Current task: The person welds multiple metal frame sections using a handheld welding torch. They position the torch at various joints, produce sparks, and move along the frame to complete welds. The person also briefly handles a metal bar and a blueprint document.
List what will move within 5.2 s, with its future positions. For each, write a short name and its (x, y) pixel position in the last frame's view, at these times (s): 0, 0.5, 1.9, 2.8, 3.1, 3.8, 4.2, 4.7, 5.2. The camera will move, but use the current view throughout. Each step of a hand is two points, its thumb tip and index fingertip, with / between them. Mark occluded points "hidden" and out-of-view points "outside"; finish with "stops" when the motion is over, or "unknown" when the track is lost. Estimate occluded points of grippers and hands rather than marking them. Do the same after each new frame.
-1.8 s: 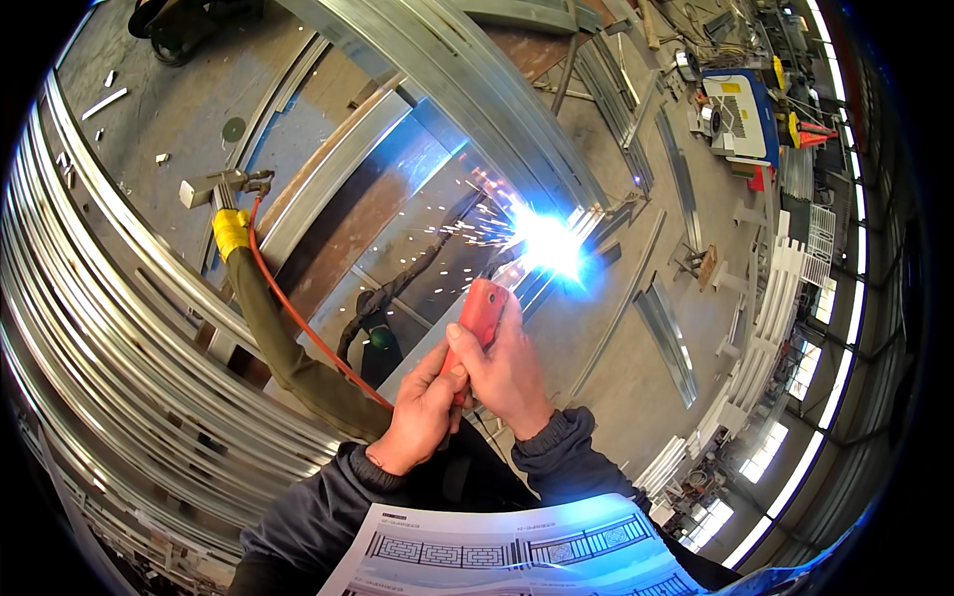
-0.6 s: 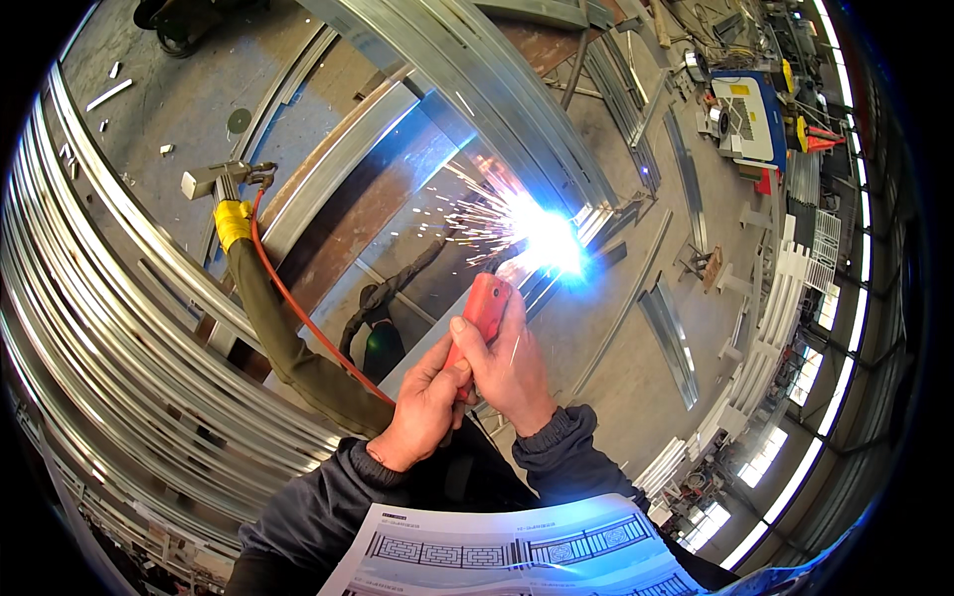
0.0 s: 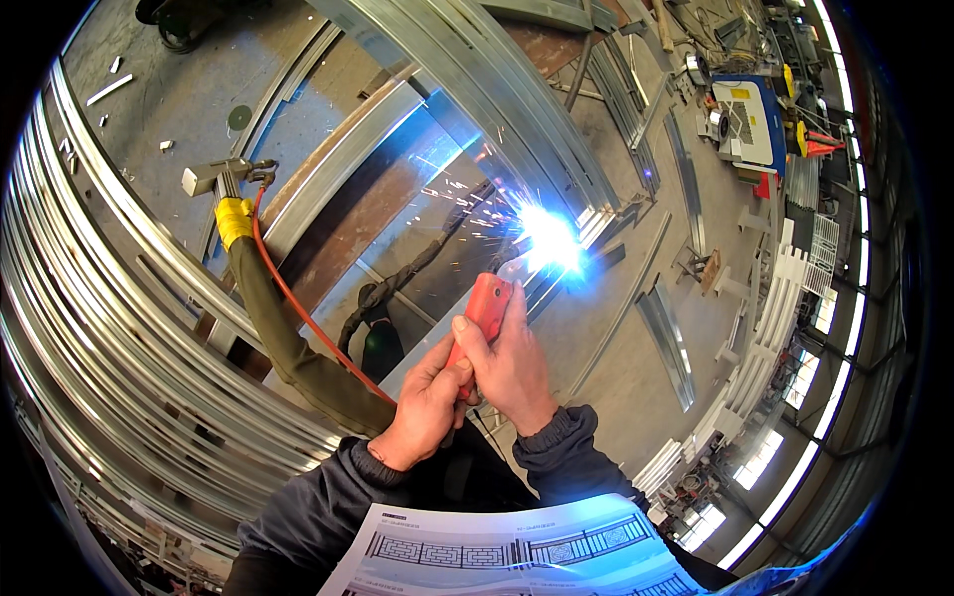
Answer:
left hand: (466, 364)/(472, 324) (465, 357)/(474, 322) (464, 355)/(471, 320) (464, 352)/(473, 319) (463, 350)/(473, 318) (461, 349)/(477, 325) (462, 348)/(480, 327) (462, 346)/(479, 324) (464, 339)/(483, 334)
right hand: (457, 320)/(521, 281) (457, 319)/(521, 279) (456, 316)/(518, 278) (455, 313)/(518, 274) (455, 312)/(518, 274) (454, 309)/(519, 277) (455, 307)/(519, 278) stops

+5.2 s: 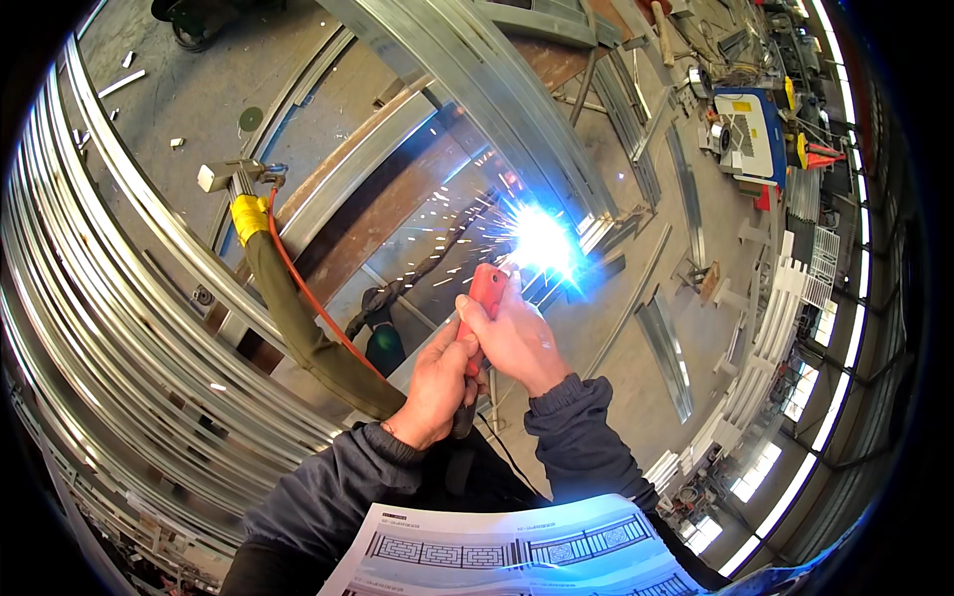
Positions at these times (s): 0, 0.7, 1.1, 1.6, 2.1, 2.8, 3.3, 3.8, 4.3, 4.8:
red-handled welding torch: (486, 289) (487, 286) (486, 284) (485, 284) (486, 281) (485, 278) (486, 276) (513, 348) (534, 543) (501, 551)
left hand: (469, 337)/(487, 333) (471, 334)/(489, 332) (470, 333)/(489, 328) (472, 331)/(491, 324) (473, 327)/(493, 324) (475, 319)/(489, 330) (477, 319)/(488, 331) (539, 445)/(501, 372) (510, 542)/(492, 507) (494, 543)/(502, 535)
right hand: (463, 300)/(508, 284) (465, 296)/(502, 285) (462, 296)/(502, 284) (465, 294)/(502, 282) (469, 293)/(490, 296) (468, 290)/(489, 297) (468, 286)/(486, 298) (516, 395)/(530, 317) (539, 563)/(526, 522) outside/(492, 583)

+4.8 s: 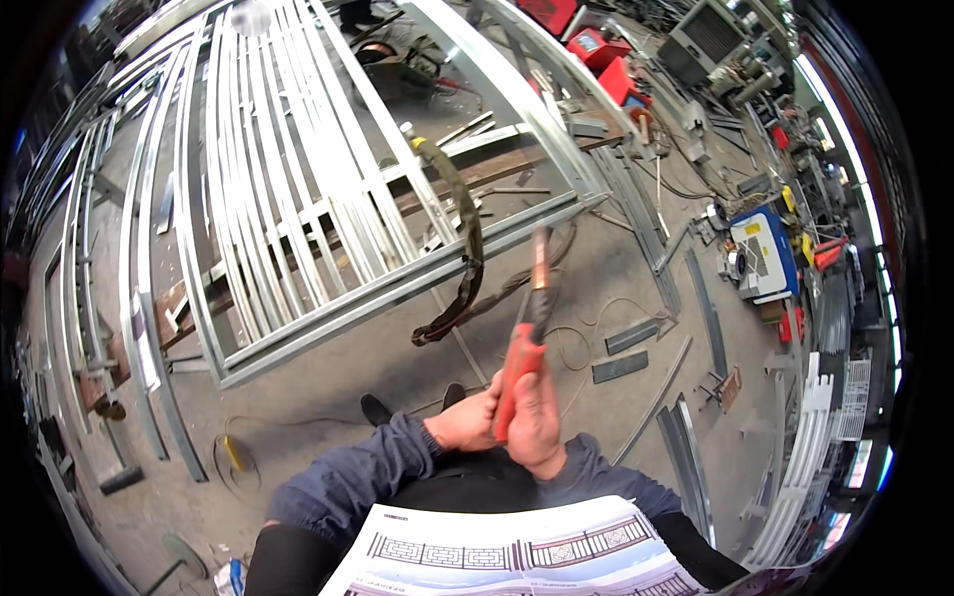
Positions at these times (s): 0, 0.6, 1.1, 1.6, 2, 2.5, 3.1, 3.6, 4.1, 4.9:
red-handled welding torch: (525, 352) (473, 328) (518, 321) (445, 175) (199, 120) (282, 174) (258, 285) (269, 311) (271, 320) (272, 327)
left hand: (507, 439)/(518, 427) (520, 446)/(520, 437) (622, 380)/(613, 375) (586, 334)/(568, 349) (272, 262)/(279, 300) (361, 256)/(353, 270) (286, 329)/(283, 325) (279, 326)/(253, 328) (281, 326)/(259, 334) (286, 329)/(262, 340)
right hand: (528, 375)/(517, 330) (526, 342)/(537, 312) (647, 303)/(641, 305) (602, 223)/(589, 216) (394, 228)/(412, 241) (267, 192)/(272, 197) (253, 286)/(258, 296) (267, 312)/(273, 322) (269, 320)/(275, 332) (269, 327)/(274, 338)

